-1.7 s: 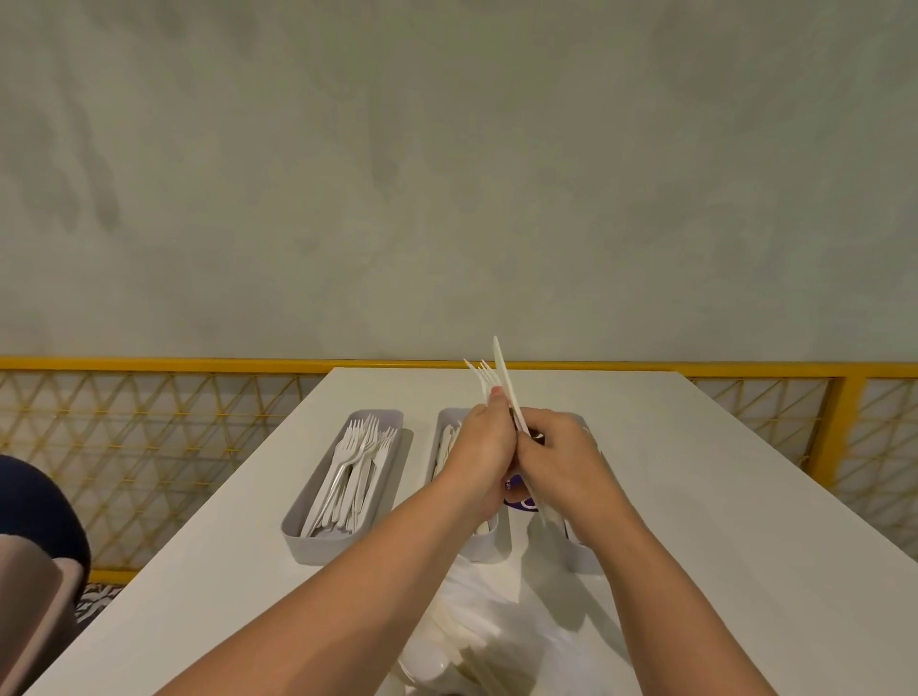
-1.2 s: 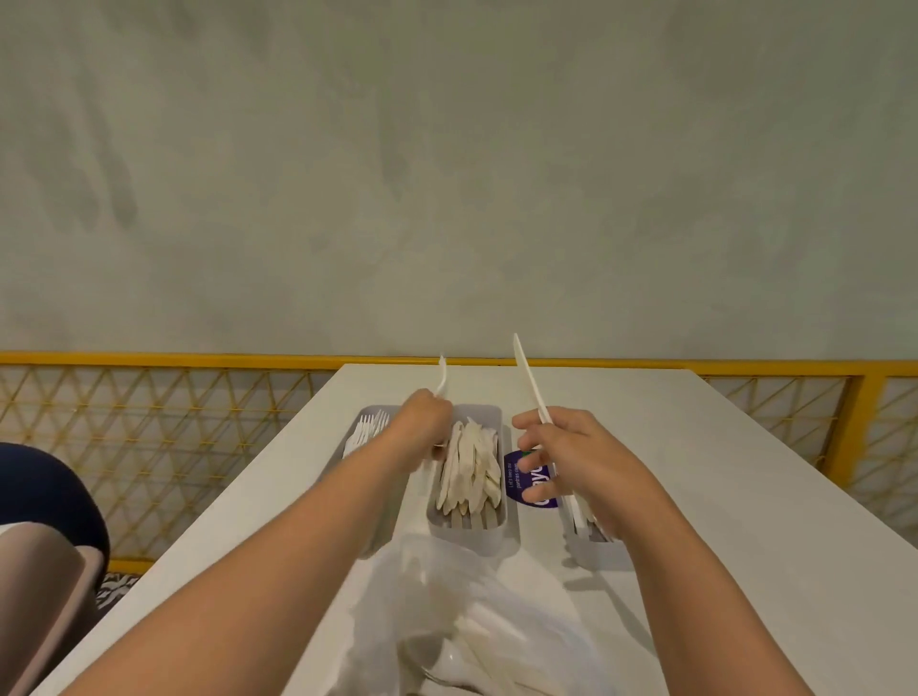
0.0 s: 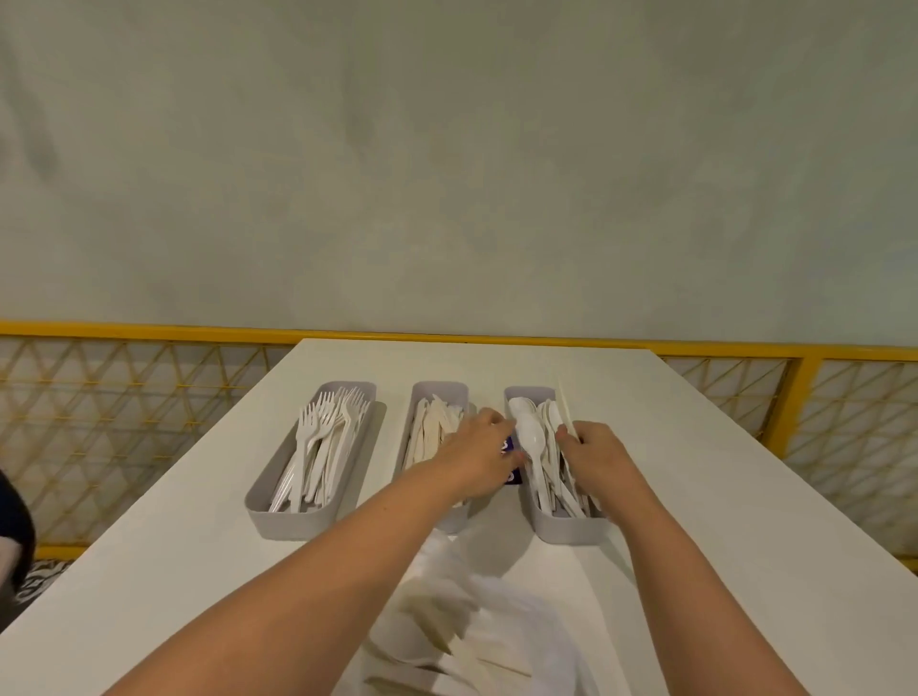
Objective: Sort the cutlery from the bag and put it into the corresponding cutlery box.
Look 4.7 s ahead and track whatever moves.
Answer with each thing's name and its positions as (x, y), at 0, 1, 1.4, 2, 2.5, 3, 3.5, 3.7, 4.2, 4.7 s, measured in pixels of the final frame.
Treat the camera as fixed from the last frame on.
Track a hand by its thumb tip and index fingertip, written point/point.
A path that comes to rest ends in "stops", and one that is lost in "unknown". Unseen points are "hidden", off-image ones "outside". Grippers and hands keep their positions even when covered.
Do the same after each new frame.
white plastic bag: (473, 627) (473, 627) (473, 627) (439, 665) (460, 665) (467, 676) stops
cream plastic knife: (572, 431) (433, 431) hidden hidden hidden hidden hidden hidden hidden hidden
bunch of white plastic spoons: hidden hidden (434, 646) (432, 642) (480, 610) (495, 553) (495, 544) (494, 536) (499, 523) (520, 502)
pair of cream plastic knives: hidden hidden hidden hidden (454, 585) (459, 535) (459, 500) (434, 467) (393, 425) (411, 406)
left hand: (522, 448)/(516, 417) (388, 445)/(400, 432) (397, 444)/(407, 443) outside/(383, 564) (362, 689)/(391, 554) (406, 635)/(415, 532) (441, 466)/(467, 482) (420, 422)/(444, 443) (397, 393)/(416, 410) (423, 401)/(439, 413)
right hand: (563, 428)/(564, 455) (430, 415)/(427, 417) (425, 454)/(422, 462) outside/(440, 644) (434, 644)/(451, 628) (438, 549)/(417, 571) (435, 495)/(412, 553) (432, 500)/(398, 538) (449, 482)/(425, 512) (477, 473)/(454, 480)

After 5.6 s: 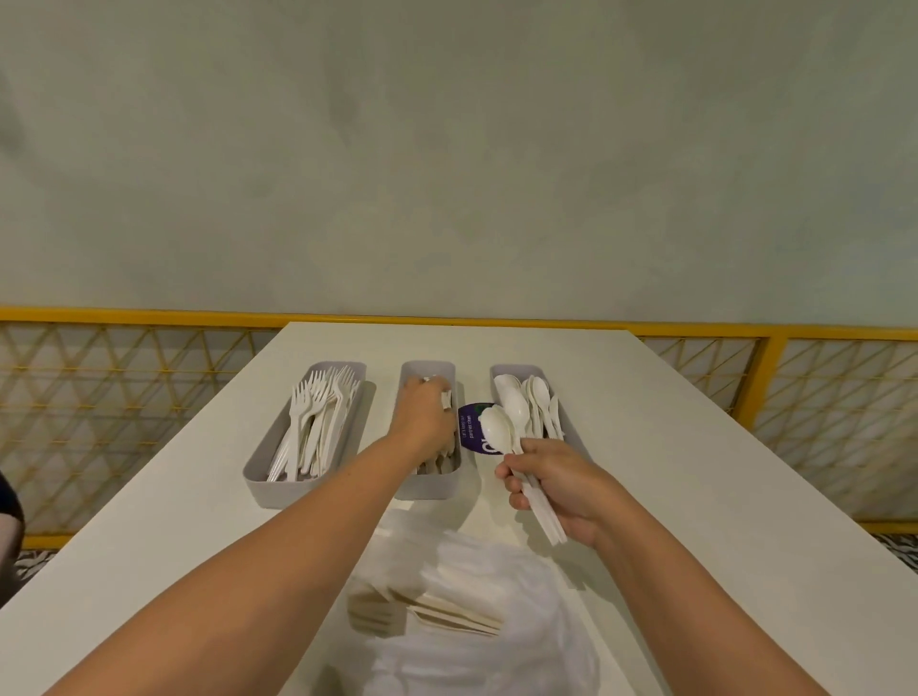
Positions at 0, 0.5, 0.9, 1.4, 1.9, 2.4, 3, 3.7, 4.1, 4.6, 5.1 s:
white plastic bag: (470, 614) (470, 614) (470, 614) (470, 614) (445, 665) (453, 626) (438, 584) (441, 577) (438, 579) (451, 555) (458, 547)
bunch of white plastic spoons: (522, 474) (554, 429) (542, 422) hidden hidden hidden hidden hidden hidden hidden hidden
bunch of mixed plastic cutlery: (430, 610) (430, 610) (430, 610) (430, 610) (417, 622) (425, 611) (432, 566) (471, 538) (475, 519) (520, 463) (568, 437)
white plastic spoon: hidden hidden hidden hidden hidden (436, 610) (438, 569) (480, 551) (489, 528) (531, 473) (575, 441)
left hand: (452, 407)/(446, 380) (531, 456)/(515, 424) (532, 455)/(517, 421) (495, 453)/(489, 452) (403, 683)/(433, 575) (404, 643)/(422, 516) (404, 603)/(405, 486) (386, 532)/(381, 540) (393, 546)/(372, 551) (373, 561)/(403, 582) (422, 530)/(435, 528)
right hand: (502, 467)/(498, 464) (556, 437)/(540, 425) (547, 422)/(549, 399) (497, 444)/(487, 447) (433, 678)/(408, 582) (441, 629)/(456, 610) (450, 597)/(466, 598) (464, 581)/(454, 553) (464, 552)/(453, 529) (496, 486)/(493, 504) (535, 428)/(525, 434)

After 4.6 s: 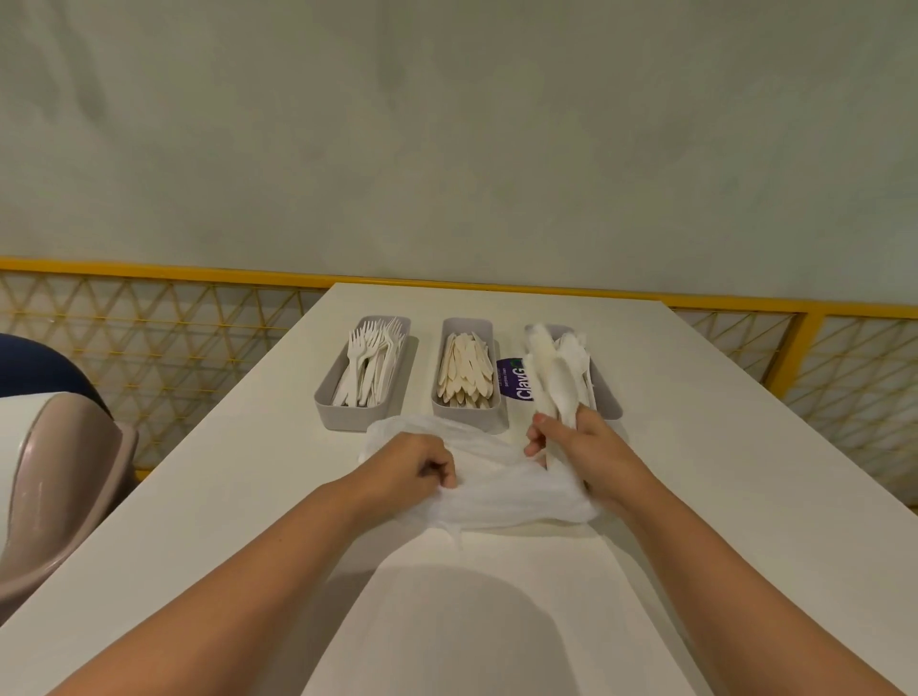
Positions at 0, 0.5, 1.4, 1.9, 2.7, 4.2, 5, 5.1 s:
bunch of mixed plastic cutlery: (556, 395) (600, 373) (558, 340) (511, 332) (531, 324) (654, 289) (634, 299) (627, 300)
white plastic spoon: (565, 405) (606, 379) (562, 345) (514, 337) (525, 315) (554, 352) hidden hidden
pair of white plastic forks: hidden hidden hidden hidden hidden (660, 275) (639, 295) (634, 296)
left hand: (425, 473)/(451, 490) (472, 443)/(481, 446) (514, 376)/(510, 401) (525, 309)/(509, 316) (525, 301)/(529, 324) (550, 344)/(544, 343) (605, 268)/(628, 255) (601, 282)/(617, 267)
right hand: (534, 415)/(530, 430) (570, 367)/(561, 372) (527, 328)/(524, 334) (485, 336)/(472, 324) (499, 351)/(494, 307) (632, 274)/(634, 278) (616, 275)/(607, 281) (610, 272)/(602, 280)

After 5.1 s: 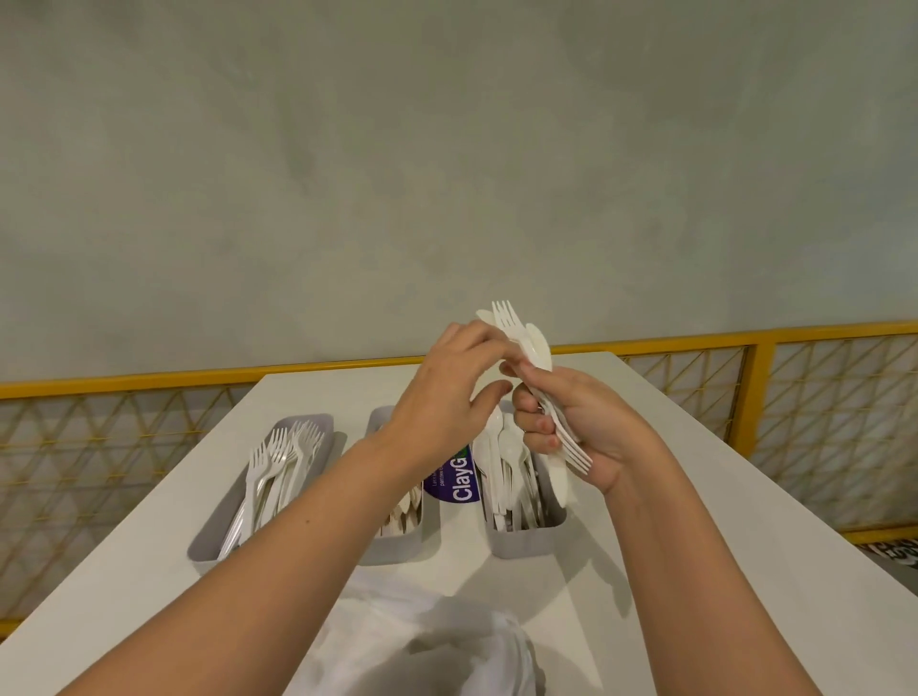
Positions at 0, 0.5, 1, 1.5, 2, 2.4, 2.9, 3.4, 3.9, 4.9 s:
bunch of mixed plastic cutlery: (538, 390) (523, 394) (508, 401) (498, 400) (496, 409) (479, 420) (474, 413) (465, 421) (462, 430) (445, 450)
pair of white plastic forks: (542, 387) (505, 384) (461, 367) (444, 372) (287, 452) (272, 481) (284, 483) hidden hidden hidden
white plastic fork: hidden hidden hidden (488, 371) (489, 385) (467, 395) (465, 390) (455, 395) (428, 392) (244, 449)
cream plastic knife: hidden hidden hidden hidden (477, 389) (458, 399) (455, 392) (449, 403) (432, 400) (397, 431)
left hand: (504, 374)/(520, 355) (476, 377)/(483, 383) (482, 348)/(491, 372) (469, 351)/(487, 362) (296, 452)/(306, 451) (262, 496)/(258, 484) (313, 458)/(306, 445) (441, 386)/(470, 390) (424, 379)/(436, 389) (259, 447)/(255, 464)
right hand: (511, 363)/(502, 374) (499, 376)/(500, 392) (490, 365)/(475, 388) (485, 375)/(463, 390) (480, 388)/(468, 396) (455, 401)/(448, 405) (455, 397)/(443, 410) (445, 401)/(434, 425) (443, 403)/(427, 429) (420, 448)/(420, 462)

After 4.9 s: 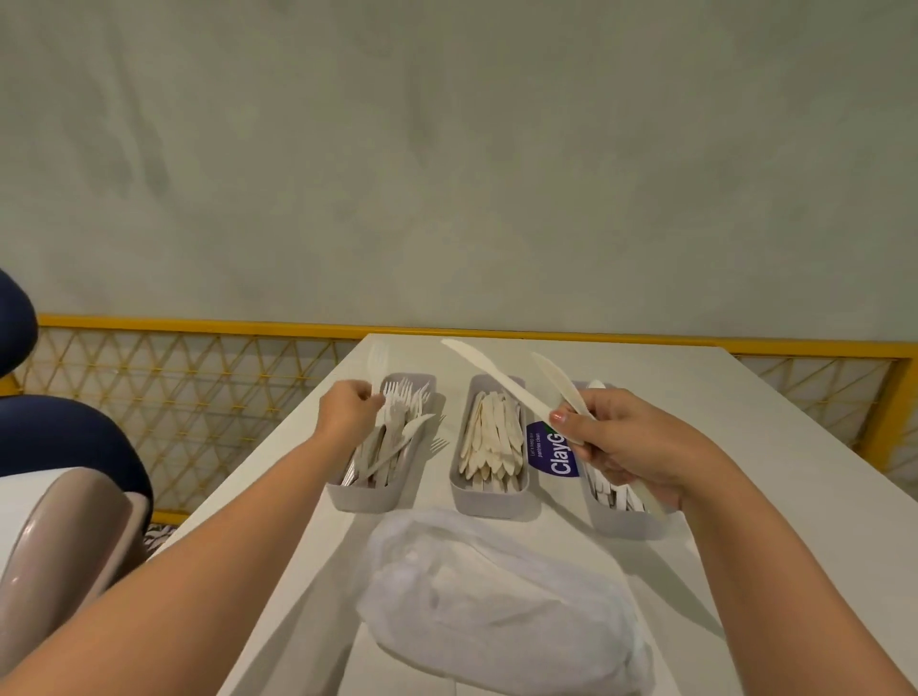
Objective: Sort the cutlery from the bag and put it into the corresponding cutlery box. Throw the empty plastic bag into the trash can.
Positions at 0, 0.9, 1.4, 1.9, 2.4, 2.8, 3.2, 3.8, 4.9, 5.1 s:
white plastic bag: (498, 603) (498, 603) (498, 603) (498, 603) (498, 603) (498, 603) (498, 603) (495, 627) (482, 692) (504, 671)
bunch of mixed plastic cutlery: (571, 419) (566, 423) (559, 428) (523, 444) (507, 431) hidden hidden hidden hidden hidden
white plastic fork: (370, 395) (379, 431) (383, 434) hidden hidden hidden hidden hidden hidden hidden
cream plastic knife: (524, 395) (519, 400) (528, 404) (458, 407) (474, 427) hidden hidden hidden hidden hidden
left hand: (381, 394)/(380, 409) (380, 428)/(375, 429) (402, 408)/(402, 412) (463, 412)/(470, 427) (472, 414)/(470, 410) (463, 420)/(461, 410) (427, 511)/(429, 489) (398, 641)/(425, 591) (426, 658)/outside (419, 574)/(452, 654)
right hand: (547, 413)/(543, 427) (544, 415)/(538, 427) (542, 419)/(542, 439) (499, 426)/(497, 434) (500, 406)/(511, 402) (492, 418)/(490, 406) (508, 539)/(515, 499) (594, 624)/(575, 606) outside/(412, 645) outside

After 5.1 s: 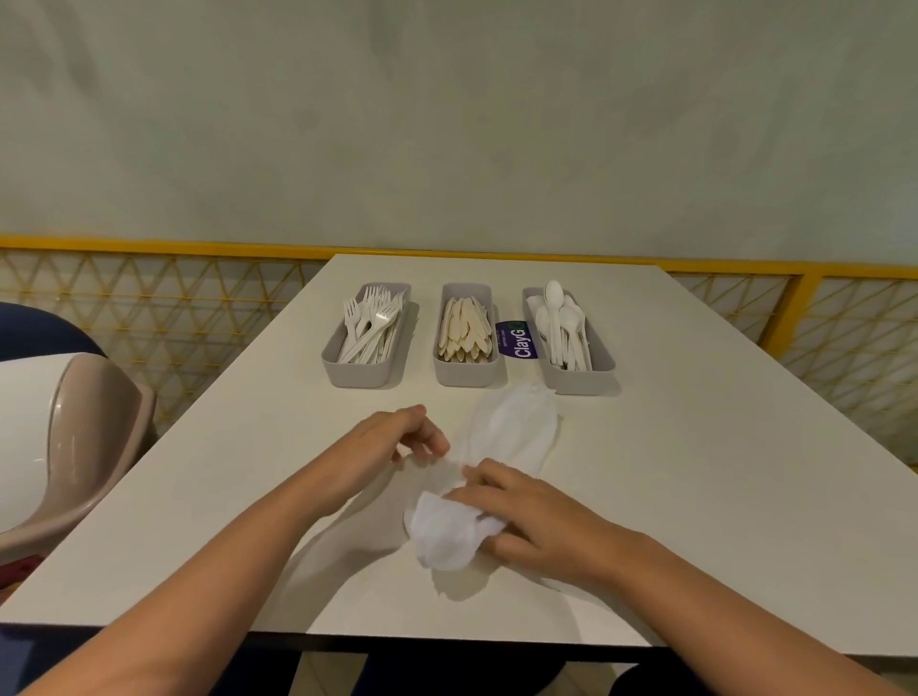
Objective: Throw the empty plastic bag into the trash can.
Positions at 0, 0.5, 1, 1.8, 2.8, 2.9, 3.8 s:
white plastic bag: (485, 478) (499, 422) (493, 421) (474, 413) (189, 324) (117, 321) outside
white trash can swing lid: (24, 431) (24, 431) (24, 431) (24, 431) (24, 431) (24, 431) outside
left hand: (423, 402)/(450, 454) (502, 458)/(493, 404) (473, 440)/(480, 439) (448, 383)/(453, 403) (192, 302)/(193, 288) (120, 302)/(110, 284) (21, 493)/(28, 490)
right hand: (471, 532)/(436, 498) (516, 400)/(503, 418) (510, 404)/(505, 374) (492, 396)/(494, 404) (178, 290)/(167, 301) (111, 291)/(103, 298) (123, 332)/(126, 345)

